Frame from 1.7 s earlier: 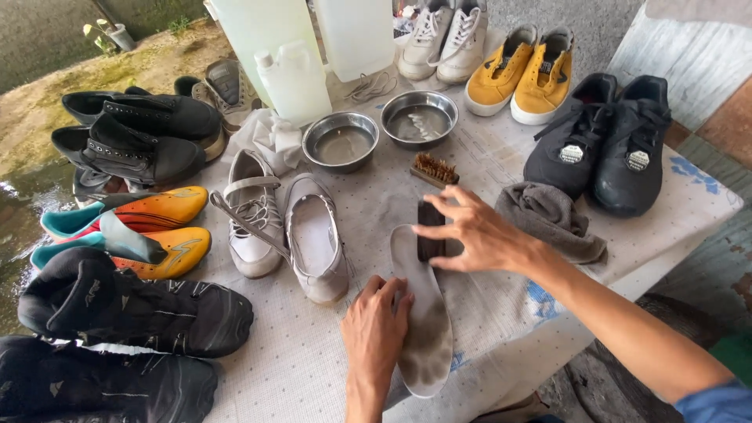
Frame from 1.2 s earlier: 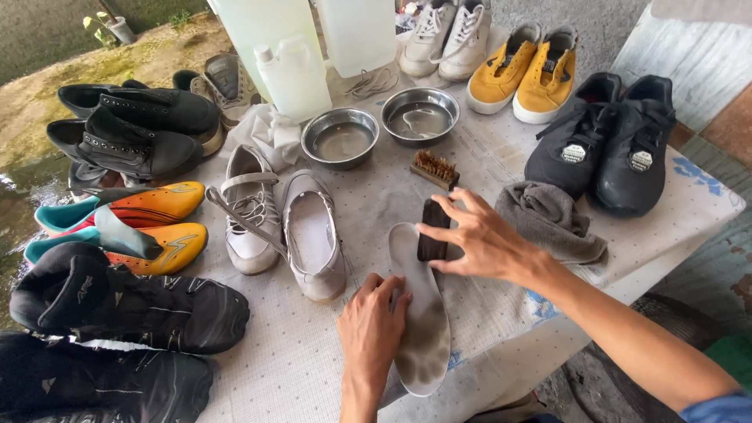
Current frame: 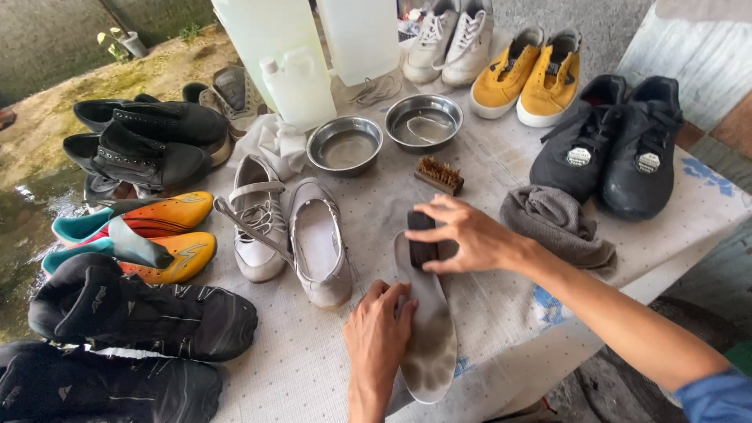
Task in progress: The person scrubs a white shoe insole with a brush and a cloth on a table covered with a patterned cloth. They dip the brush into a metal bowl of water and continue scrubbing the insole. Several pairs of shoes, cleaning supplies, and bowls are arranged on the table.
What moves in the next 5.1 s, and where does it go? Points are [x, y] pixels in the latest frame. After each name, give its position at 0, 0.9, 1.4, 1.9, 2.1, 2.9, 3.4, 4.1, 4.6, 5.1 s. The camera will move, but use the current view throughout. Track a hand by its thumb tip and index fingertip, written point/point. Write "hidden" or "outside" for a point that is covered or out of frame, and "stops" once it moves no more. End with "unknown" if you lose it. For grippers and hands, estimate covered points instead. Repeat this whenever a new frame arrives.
white stained shoe insole: [428, 317] [427, 320] [426, 315] [426, 316] [427, 316] [399, 309] [412, 310] [408, 320] [414, 319] [415, 319]
black scrub brush with white bristles: [423, 240] [408, 242] [430, 238] [415, 218] [412, 236] [431, 209] stops
grey cloth: [556, 227] [556, 227] [556, 227] [556, 227] [556, 227] [556, 227] [543, 225] [474, 272] [476, 267] [488, 267]
left hand: [414, 302]/[408, 295] [414, 303]/[407, 298] [413, 302]/[406, 297] [414, 303]/[407, 297] [415, 303]/[409, 296] [385, 293]/[392, 280] [408, 294]/[405, 268] [410, 289]/[406, 269] [413, 289]/[413, 285] [410, 290]/[412, 285]
right hand: [425, 270]/[408, 236] [408, 275]/[391, 233] [429, 272]/[415, 230] [407, 248]/[403, 207] [408, 269]/[397, 227] [439, 239]/[444, 204] [524, 240]/[533, 215] [428, 297]/[419, 272] [439, 276]/[428, 261] [449, 272]/[441, 256]

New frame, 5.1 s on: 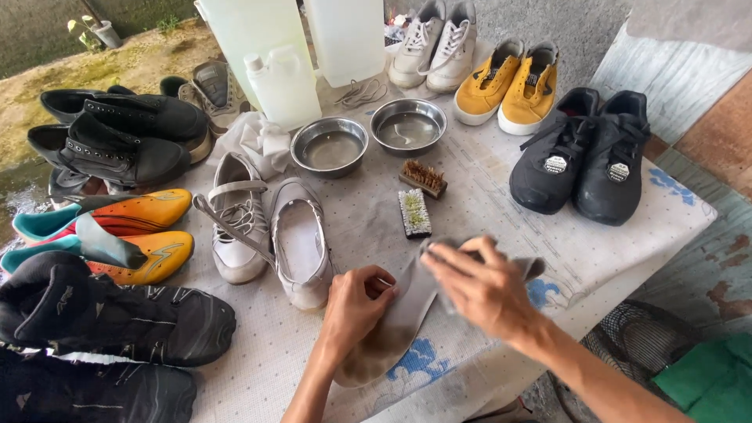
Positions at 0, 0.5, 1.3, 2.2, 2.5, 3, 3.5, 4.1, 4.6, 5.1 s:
white stained shoe insole: [399, 320] [401, 319] [394, 322] [383, 330] [398, 319] [401, 319] [403, 325] [408, 311] [405, 308] [407, 295]
black scrub brush with white bristles: [415, 213] [415, 213] [415, 213] [415, 213] [415, 213] [415, 213] [415, 213] [415, 213] [429, 171] [404, 122]
grey cloth: [472, 268] [481, 245] [455, 280] [446, 295] [485, 257] [494, 240] [497, 238] [512, 233] stops
left hand: [395, 291]/[397, 286] [394, 293]/[395, 287] [393, 293]/[395, 284] [377, 273]/[387, 280] [385, 299]/[391, 287] [386, 300]/[391, 285] [383, 306]/[388, 292] [366, 303]/[373, 302] [385, 315]/[396, 294] [393, 294]/[384, 270]
right hand: [434, 273]/[426, 257] [450, 241]/[440, 229] [436, 328]/[421, 321] [408, 322]/[392, 321] [464, 267]/[437, 257] [473, 243]/[447, 233] [463, 242]/[443, 233] [421, 239]/[442, 184] [426, 172]/[447, 127] [391, 116]/[397, 99]

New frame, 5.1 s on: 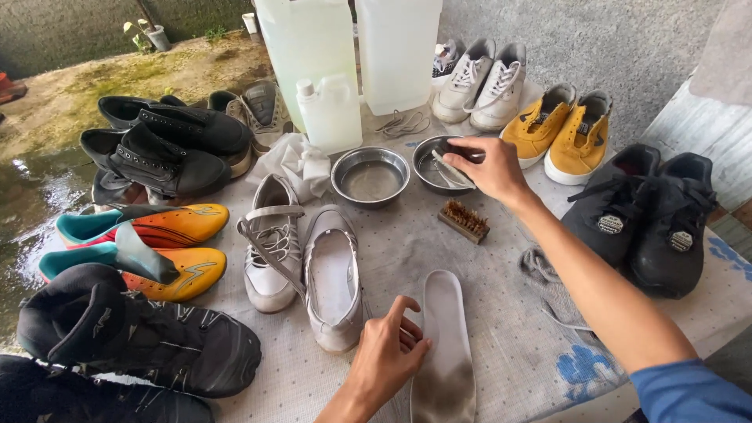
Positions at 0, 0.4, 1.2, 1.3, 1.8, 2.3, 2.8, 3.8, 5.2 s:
white stained shoe insole: [445, 350] [441, 321] [444, 304] stops
black scrub brush with white bristles: [456, 165] [442, 156] [453, 147] [453, 144] [461, 129] [462, 131] [458, 128] [450, 135] [492, 97]
left hand: [428, 345]/[421, 317] [426, 320]/[418, 311] [414, 314]/[421, 300] [416, 315]/[425, 303] [416, 314]/[425, 302] [411, 315]/[428, 304] [409, 316]/[424, 299] [416, 320]/[426, 300] [417, 326]/[425, 304]
right hand: [443, 158]/[450, 140] [436, 166]/[440, 148] [450, 153]/[445, 132] [448, 147]/[445, 125] [457, 129]/[460, 107] [455, 122]/[458, 103] [452, 124]/[455, 105] [438, 148]/[450, 125] [485, 103]/[493, 87]

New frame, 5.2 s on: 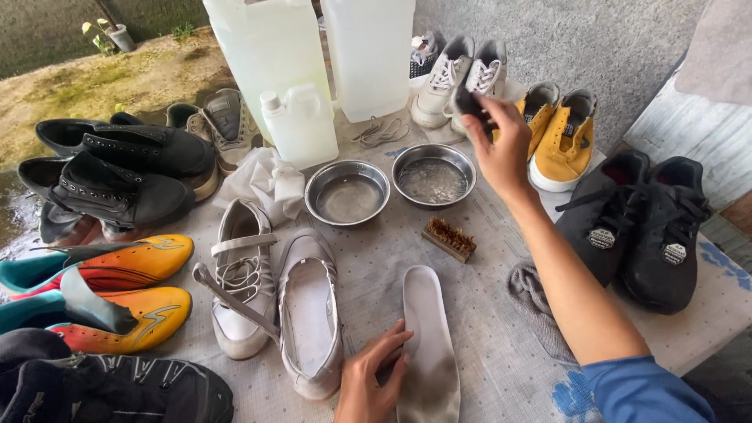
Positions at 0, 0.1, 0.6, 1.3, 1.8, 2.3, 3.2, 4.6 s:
white stained shoe insole: [428, 348] [428, 348] [428, 348] [428, 348] [428, 348] [428, 348] [428, 348] [455, 355]
black scrub brush with white bristles: [470, 109] [455, 139] [458, 144] [442, 153] [441, 148] [436, 159] [441, 155] [437, 163]
left hand: [404, 359]/[412, 334] [401, 353]/[411, 333] [387, 346]/[409, 327] [414, 356]/[420, 343] [419, 361]/[421, 342] [416, 359]/[418, 340] [417, 358]/[418, 343] [433, 372]/[421, 370]
right hand: [464, 114]/[471, 96] [448, 149]/[456, 127] [448, 145]/[456, 123] [435, 163]/[435, 135] [433, 156]/[439, 128] [430, 166]/[431, 139] [434, 162]/[437, 142] [428, 162]/[429, 139]

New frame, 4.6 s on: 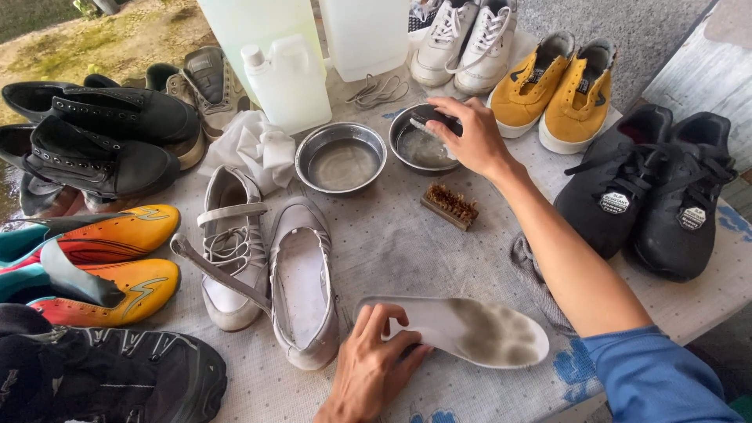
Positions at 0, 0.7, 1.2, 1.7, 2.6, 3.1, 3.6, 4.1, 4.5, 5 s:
white stained shoe insole: [452, 328] [454, 314] [414, 330] [405, 305] [387, 310] [390, 310] [388, 311] [390, 311] [390, 314] [391, 320]
black scrub brush with white bristles: [436, 125] [435, 114] [436, 121] [437, 111] [428, 112] [434, 83] [438, 113] [438, 113] [437, 79] [472, 16]
left hand: [430, 343]/[417, 341] [435, 364]/[400, 297] [437, 353]/[379, 296] [424, 378]/[434, 375] [429, 382]/[427, 326] [434, 399]/[431, 329] [427, 392]/[430, 331] [429, 390]/[431, 330] [429, 392]/[430, 332] [431, 397]/[430, 335]
right hand: [425, 124]/[428, 98] [433, 109]/[443, 86] [428, 114]/[427, 104] [419, 137]/[448, 87] [411, 131]/[425, 89] [415, 102]/[432, 62] [419, 130]/[427, 99] [422, 130]/[428, 93] [418, 97]/[434, 58] [454, 40]/outside

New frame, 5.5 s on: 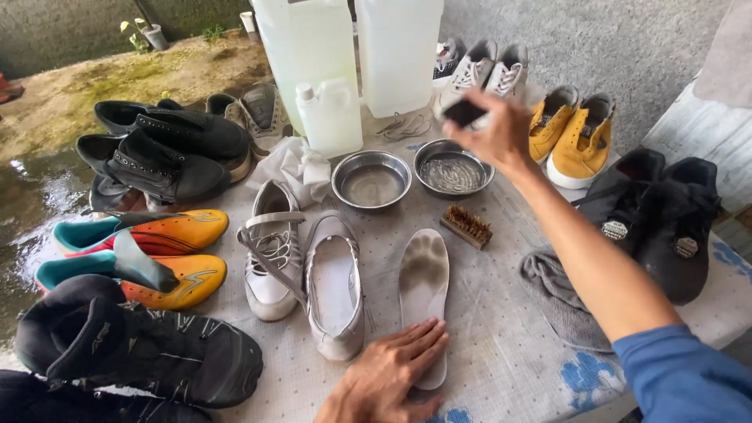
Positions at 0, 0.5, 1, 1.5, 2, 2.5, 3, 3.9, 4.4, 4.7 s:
white stained shoe insole: [423, 305] [423, 307] [422, 317] [424, 316] [427, 319] [428, 326] [425, 337] [427, 322] stops
black scrub brush with white bristles: [465, 110] [424, 246] [410, 275] [418, 263] [424, 246] [428, 262] [408, 289] [440, 244] [438, 253] [436, 245]
left hand: [442, 399]/[447, 336] [436, 392]/[447, 339] [436, 397]/[451, 342] [437, 403]/[451, 344] [435, 410]/[448, 354] [452, 422]/[451, 357] [441, 421]/[452, 358] stops
right hand: [442, 122]/[457, 111] [424, 282]/[410, 235] [407, 311]/[398, 268] [411, 296]/[404, 251] [415, 276]/[414, 236] [419, 292]/[414, 250] [403, 327]/[395, 279] [427, 268]/[430, 231] [428, 282]/[423, 244] [427, 272]/[423, 235]

